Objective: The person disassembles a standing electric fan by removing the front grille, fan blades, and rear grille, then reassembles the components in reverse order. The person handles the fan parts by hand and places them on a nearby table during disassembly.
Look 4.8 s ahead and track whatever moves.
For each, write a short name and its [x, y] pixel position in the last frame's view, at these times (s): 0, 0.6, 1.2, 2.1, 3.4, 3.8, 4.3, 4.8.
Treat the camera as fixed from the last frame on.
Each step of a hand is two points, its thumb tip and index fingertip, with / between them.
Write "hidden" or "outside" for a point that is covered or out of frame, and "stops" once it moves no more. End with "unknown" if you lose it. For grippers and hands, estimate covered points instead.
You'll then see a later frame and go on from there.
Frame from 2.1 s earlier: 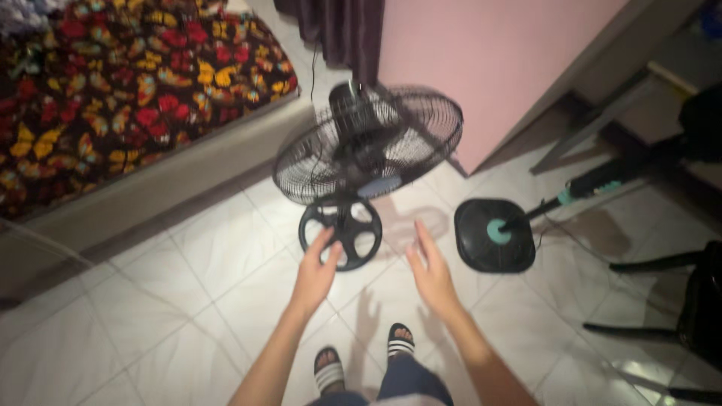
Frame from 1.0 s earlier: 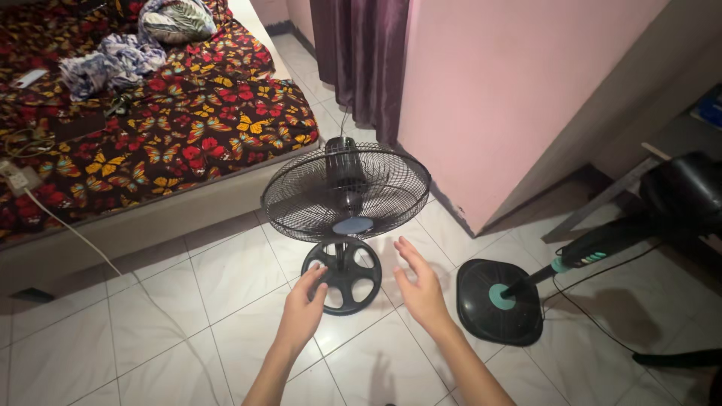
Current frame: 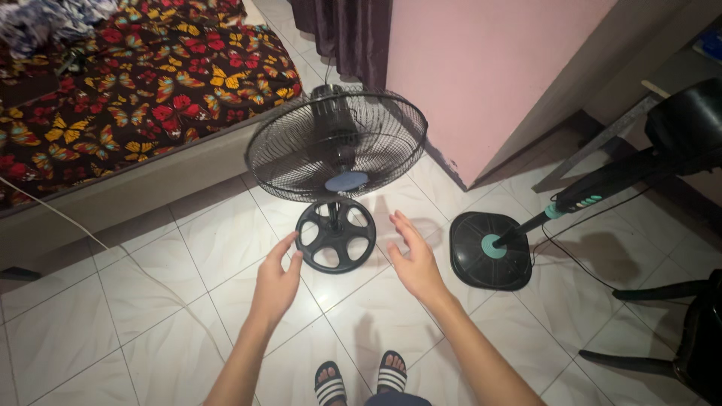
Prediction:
left hand: [300, 251]/[296, 233] [316, 241]/[315, 222] [296, 238]/[360, 214] [332, 231]/[376, 222] [351, 212]/[370, 220] [361, 234]/[360, 208] [322, 215]/[352, 216] [327, 217]/[315, 199]
right hand: [390, 245]/[393, 218] [397, 248]/[405, 220] [405, 210]/[400, 202] [369, 244]/[365, 213] [393, 196]/[368, 172] [396, 225]/[365, 236] [348, 238]/[339, 212] [377, 207]/[377, 192]

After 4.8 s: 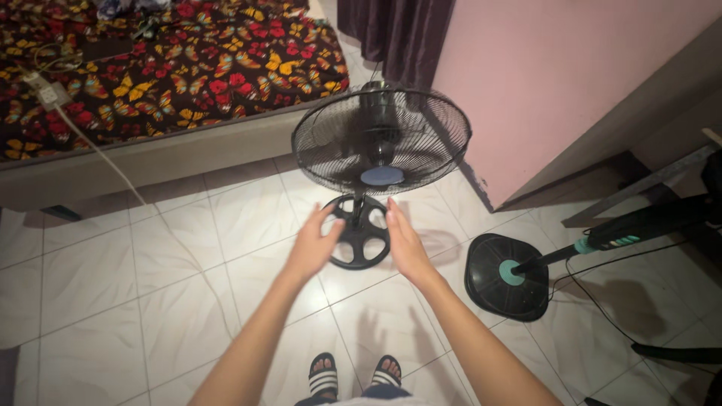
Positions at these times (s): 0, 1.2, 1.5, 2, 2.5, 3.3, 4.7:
left hand: [342, 220]/[332, 200] [306, 207]/[296, 175] [313, 220]/[306, 189] [311, 220]/[300, 187] [295, 212]/[286, 184] [348, 169]/[352, 149] [383, 181]/[398, 120]
right hand: [393, 215]/[395, 200] [387, 202]/[398, 159] [395, 207]/[407, 168] [402, 211]/[420, 168] [399, 214]/[410, 178] [414, 162]/[415, 140] [429, 167]/[433, 174]

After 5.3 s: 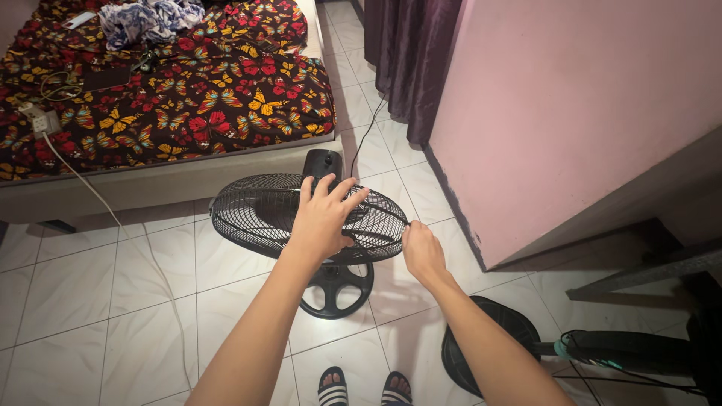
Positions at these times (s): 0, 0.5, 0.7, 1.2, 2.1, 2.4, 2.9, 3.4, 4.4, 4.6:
left hand: [347, 246]/[365, 190] [348, 244]/[366, 190] [350, 243]/[367, 189] [351, 242]/[368, 188] [346, 242]/[362, 188] [343, 247]/[348, 192] [208, 260]/[202, 237] [184, 257]/[187, 240] [254, 219]/[266, 237] [255, 222]/[258, 237]
right hand: [407, 227]/[413, 234] [407, 229]/[413, 229] [411, 228]/[415, 228] [417, 223]/[419, 219] [417, 227]/[420, 219] [400, 215]/[408, 199] [273, 240]/[258, 231] [246, 247]/[233, 235] [260, 224]/[270, 201] [259, 223]/[267, 202]

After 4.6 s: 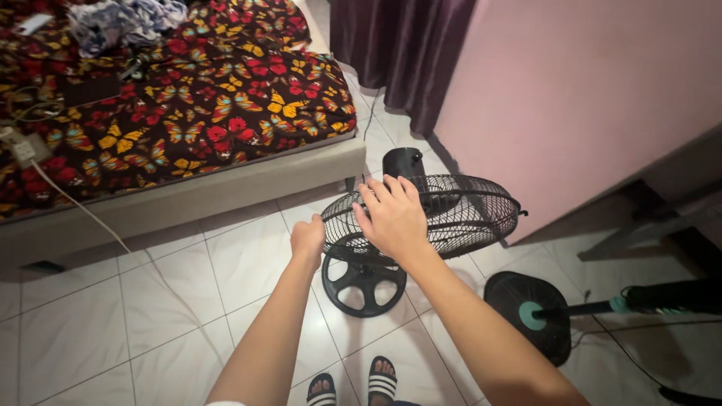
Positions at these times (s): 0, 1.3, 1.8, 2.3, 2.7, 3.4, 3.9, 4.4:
front wire fan grille with blue hub: [424, 236] [424, 236] [424, 236] [424, 236] [424, 236] [424, 236] [424, 236] [389, 253]
left hand: [318, 212]/[317, 228] [316, 213]/[321, 230] [309, 210]/[311, 233] [311, 198]/[305, 208] [410, 197]/[409, 196] [481, 235]/[467, 215] [483, 255]/[468, 201] [488, 206]/[452, 203]
right hand: [357, 204]/[364, 184] [358, 202]/[368, 182] [348, 204]/[357, 185] [345, 213]/[352, 191] [480, 224]/[485, 204] [537, 231]/[532, 218] [519, 229]/[513, 218] [464, 249]/[457, 243]

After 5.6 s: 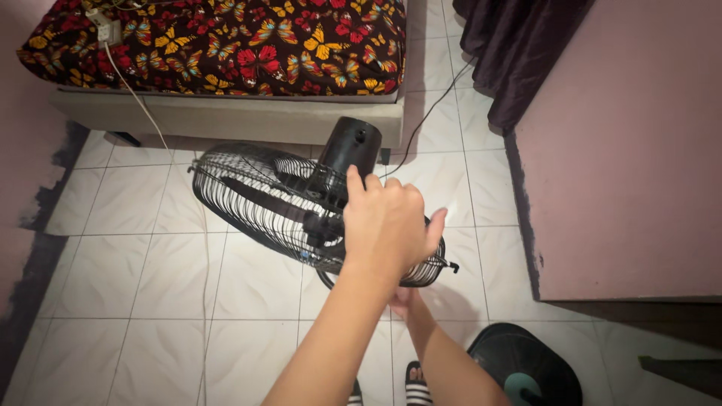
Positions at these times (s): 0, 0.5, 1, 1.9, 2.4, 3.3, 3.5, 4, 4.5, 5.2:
front wire fan grille with blue hub: [309, 236] [319, 261] [311, 248] [284, 248] [297, 247] [316, 284] [330, 275] [330, 260] [317, 278] [360, 260]
black standing fan with wheel-shaped base: [336, 189] [341, 210] [338, 195] [326, 198] [337, 199] [308, 234] [288, 234] stops
left hand: [441, 214]/[401, 205] [452, 236]/[411, 229] [447, 221]/[407, 221] [419, 264]/[371, 221] [431, 275]/[386, 228] [346, 317]/[343, 233] [353, 307]/[354, 234] [343, 292]/[353, 230] [284, 252]/[283, 206] [305, 242]/[276, 190]
right hand: [385, 259]/[372, 251] [376, 244]/[366, 236] [381, 264]/[372, 252] [384, 277]/[382, 260] [385, 269]/[377, 259] [390, 315]/[385, 309] [436, 306]/[433, 295] [425, 319]/[438, 302] [360, 270]/[350, 254] [457, 261]/[495, 252]

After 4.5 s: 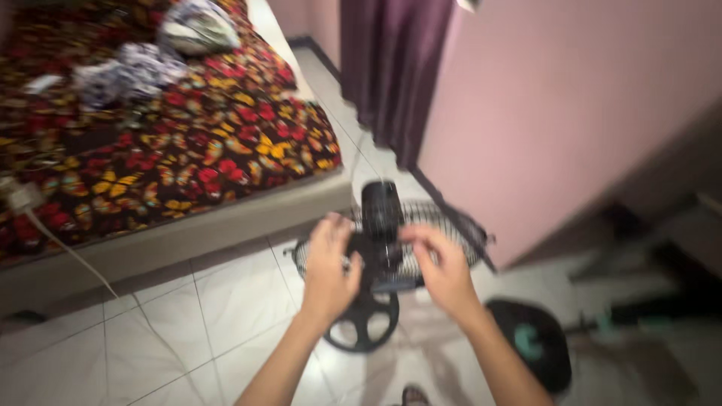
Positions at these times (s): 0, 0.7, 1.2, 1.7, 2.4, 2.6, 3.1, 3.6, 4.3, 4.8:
front wire fan grille with blue hub: [389, 266] [397, 256] [400, 260] [398, 294] [438, 351] [493, 370] outside outside outside outside
left hand: [356, 259]/[349, 224] [352, 257]/[318, 226] [346, 251]/[303, 230] [317, 245]/[280, 264] [380, 338]/[361, 323] [417, 354]/[403, 316] outside outside outside outside
right hand: [417, 247]/[407, 239] [460, 230]/[479, 215] [461, 228]/[483, 219] [470, 245]/[498, 246] [527, 393]/[526, 383] outside outside outside outside outside

